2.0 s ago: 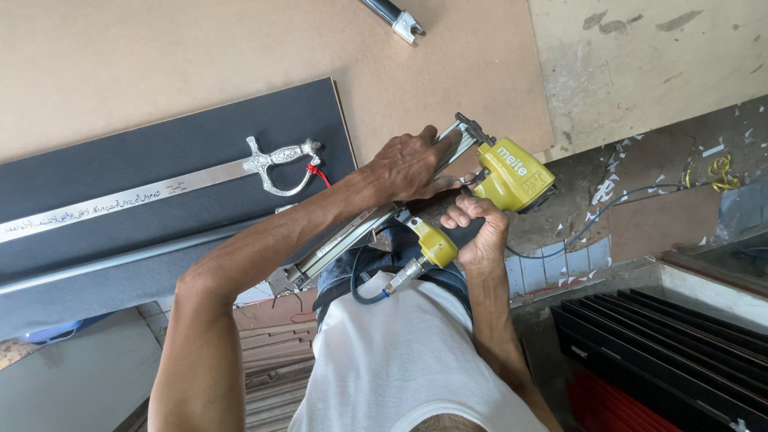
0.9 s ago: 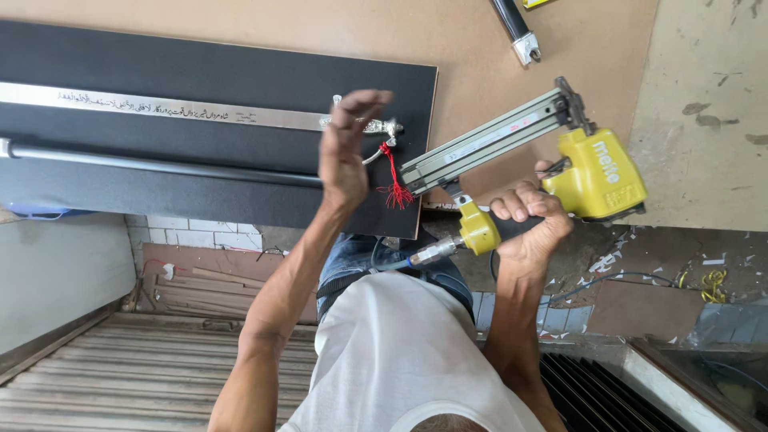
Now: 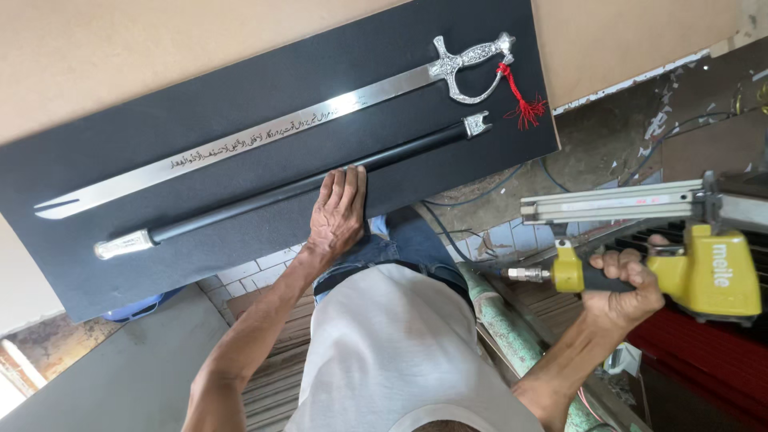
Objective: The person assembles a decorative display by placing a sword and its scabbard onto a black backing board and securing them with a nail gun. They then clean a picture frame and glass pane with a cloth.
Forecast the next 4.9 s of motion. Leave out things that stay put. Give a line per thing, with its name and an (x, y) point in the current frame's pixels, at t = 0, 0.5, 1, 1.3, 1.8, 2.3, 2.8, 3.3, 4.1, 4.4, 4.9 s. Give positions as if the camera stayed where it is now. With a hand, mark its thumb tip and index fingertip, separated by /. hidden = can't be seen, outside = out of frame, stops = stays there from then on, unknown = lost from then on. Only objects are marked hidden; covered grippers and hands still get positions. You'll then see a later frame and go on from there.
yellow nail gun: (666, 252) (588, 230) (525, 204) (542, 202) (546, 199) (536, 200) (480, 215) (487, 213) (573, 232) (553, 218) (501, 206)
black backing board: (282, 156) (302, 110) (350, 142) (357, 166) (360, 166) (357, 150) (363, 152) (368, 144) (364, 109) (394, 110) (424, 119)
silver sword with red tassel: (288, 124) (296, 69) (339, 105) (341, 128) (345, 128) (346, 115) (385, 108) (395, 95) (358, 72) (391, 59) (429, 81)
black scabbard with silver ends: (300, 187) (337, 100) (369, 135) (369, 160) (372, 160) (374, 146) (414, 141) (424, 133) (374, 137) (416, 110) (457, 117)
left hand: (357, 205)/(357, 167) (357, 175)/(365, 95) (368, 217)/(390, 116) (368, 239)/(393, 136) (364, 239)/(391, 142) (369, 223)/(392, 129) (407, 215)/(409, 131) (418, 211)/(421, 128) (307, 228)/(289, 174) (322, 233)/(306, 152) (359, 230)/(357, 145)
right hand: (631, 266)/(647, 244) (569, 252)/(571, 220) (513, 222)/(519, 192) (514, 220)/(522, 191) (515, 215)/(523, 192) (513, 215)/(519, 190) (464, 237)/(459, 212) (473, 235)/(471, 211) (564, 242)/(570, 225) (537, 240)/(539, 216) (489, 220)/(491, 196)

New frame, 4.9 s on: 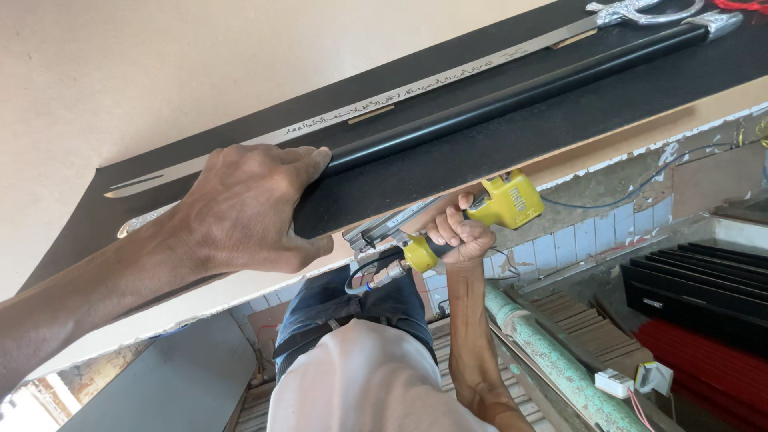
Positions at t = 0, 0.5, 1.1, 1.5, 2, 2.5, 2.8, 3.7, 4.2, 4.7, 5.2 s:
yellow nail gun: (476, 216) (486, 217) (440, 228) (435, 227) (446, 228) (538, 244) (490, 226) (320, 243) (311, 247) (611, 247) (740, 38)
black backing board: (414, 126) (419, 138) (416, 130) (409, 129) (410, 101) (410, 77) (392, 94) (297, 122) (325, 128) (412, 98) (402, 45)
silver sword with red tassel: (420, 88) (424, 93) (424, 79) (417, 78) (411, 61) (399, 33) (386, 44) (285, 68) (319, 70) (439, 37) (417, 22)
black scabbard with silver ends: (438, 126) (448, 133) (450, 123) (443, 121) (446, 100) (444, 84) (431, 96) (324, 102) (358, 109) (477, 94) (414, 100)
left hand: (315, 237)/(317, 153) (316, 253)/(313, 193) (344, 238)/(335, 156) (352, 238)/(332, 167) (340, 214)/(326, 137) (322, 227)/(296, 172) (308, 254)/(290, 179) (248, 256)/(228, 154) (250, 253)/(246, 157) (293, 237)/(305, 152) (331, 17)/outside
right hand: (465, 230)/(466, 206) (468, 233)/(474, 234) (429, 249)/(425, 225) (426, 242)/(423, 220) (450, 245)/(448, 220) (536, 251)/(538, 234) (495, 239)/(492, 218) (346, 258)/(330, 234) (334, 266)/(324, 244) (579, 245)/(596, 235) (710, 42)/(711, 43)

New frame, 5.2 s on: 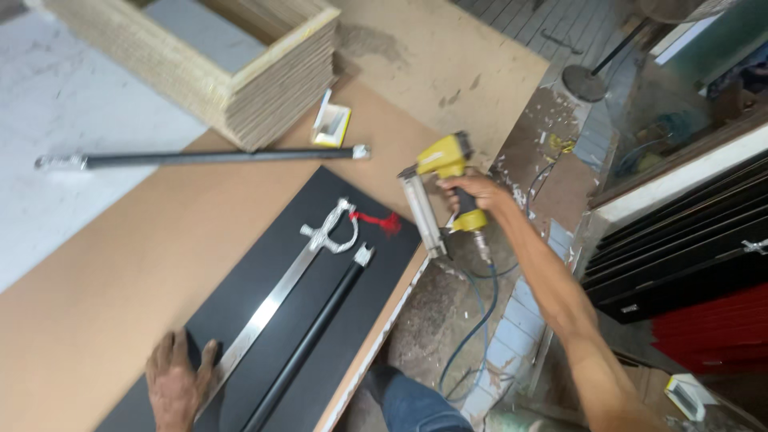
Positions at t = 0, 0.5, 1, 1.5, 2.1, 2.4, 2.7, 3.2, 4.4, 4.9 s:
yellow nail gun: (442, 190) (417, 152) (411, 130) stops
black backing board: (276, 318) (313, 301) (352, 283) (392, 265) (568, 212) (632, 240) (628, 272) (625, 298) hidden hidden
silver sword with red tassel: (276, 298) (308, 291) (344, 284) (381, 277) (564, 225) (632, 240) (642, 273) (622, 294) hidden hidden
black scabbard with silver ends: (310, 342) (340, 331) (374, 318) (408, 305) (583, 240) (643, 249) (637, 282) (623, 304) hidden hidden
right hand: (441, 185)/(444, 183) (388, 190)/(393, 178) (382, 192)/(383, 196) (454, 199)/(449, 197) (646, 182)/(636, 175) (669, 230)/(659, 221) (671, 274)/(664, 265) (650, 292)/(644, 284) (489, 327)/(479, 325) (479, 423)/(471, 422)

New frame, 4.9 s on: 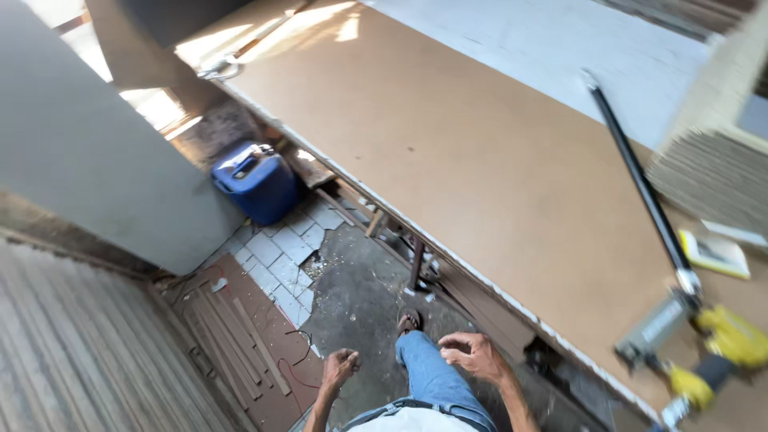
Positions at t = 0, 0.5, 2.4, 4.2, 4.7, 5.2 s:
black backing board: hidden (236, 38) (422, 35) (412, 144) stops
silver sword without tassel: (264, 34) (264, 34) hidden outside outside (446, 111)
left hand: (358, 342)/(361, 347) (260, 232)/(259, 229) outside (193, 25)/(187, 36) (306, 59)/(312, 44) (396, 167)/(415, 140)
right hand: (441, 353)/(439, 345) (369, 277)/(370, 274) (457, 227)/(470, 219) (463, 272)/(480, 273) (406, 201)/(421, 193) (376, 217)/(392, 206)

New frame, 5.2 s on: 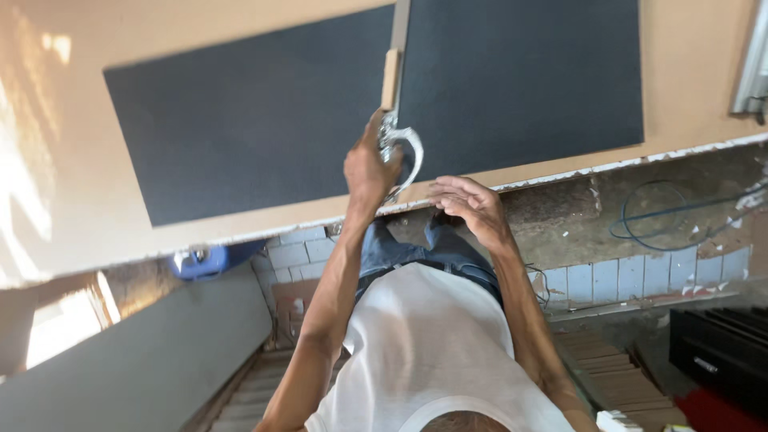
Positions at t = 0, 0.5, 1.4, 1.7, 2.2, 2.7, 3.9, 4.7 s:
silver sword without tassel: (394, 66) (401, 95) (411, 48) (401, 66) (379, 76) (375, 62) (369, 66) (360, 143)
left hand: (393, 149)/(375, 109) (412, 165)/(395, 154) (416, 210)/(401, 173) (401, 213)/(392, 181) (364, 221)/(359, 189) (348, 219)/(345, 190) (313, 250)/(299, 218) (205, 196)/(214, 175)
right hand: (445, 205)/(438, 179) (436, 185)/(428, 176) (421, 152)/(442, 115) (403, 195)/(388, 167) (378, 130)/(375, 97) (380, 132)/(370, 93) outside (438, 135)/(438, 114)

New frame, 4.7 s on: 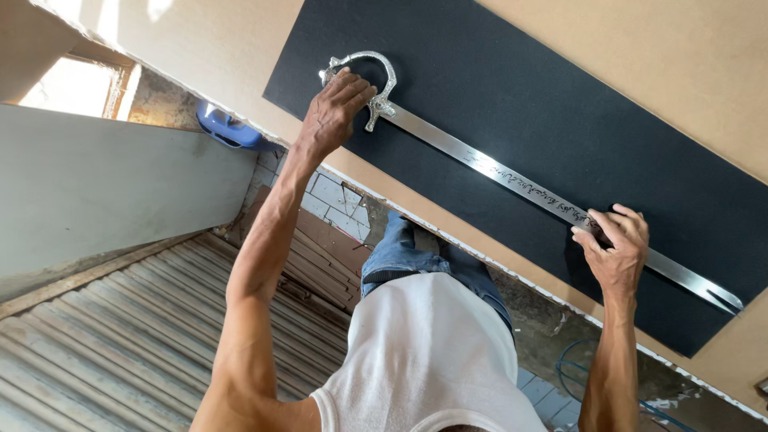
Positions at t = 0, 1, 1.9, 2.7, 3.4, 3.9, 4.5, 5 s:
black backing board: (528, 150) (528, 150) (528, 150) (528, 150) (528, 150) (528, 150) (536, 181) (506, 160)
silver sword without tassel: (516, 182) (522, 201) (522, 191) (534, 201) (536, 191) (538, 192) (514, 197) (513, 192)
left hand: (351, 97)/(377, 89) (328, 99)/(336, 76) (339, 95)/(341, 71) (353, 98)/(352, 74) (363, 90)/(367, 64) (367, 84)/(369, 56) (451, 75)/(465, 55) (517, 82)/(533, 52)
right hand: (570, 232)/(589, 219) (691, 332)/(720, 329) (693, 316)/(715, 308) (699, 330)/(729, 325) (699, 323)/(722, 317) (689, 322)/(713, 316) (664, 351)/(680, 353) (736, 399)/(753, 410)

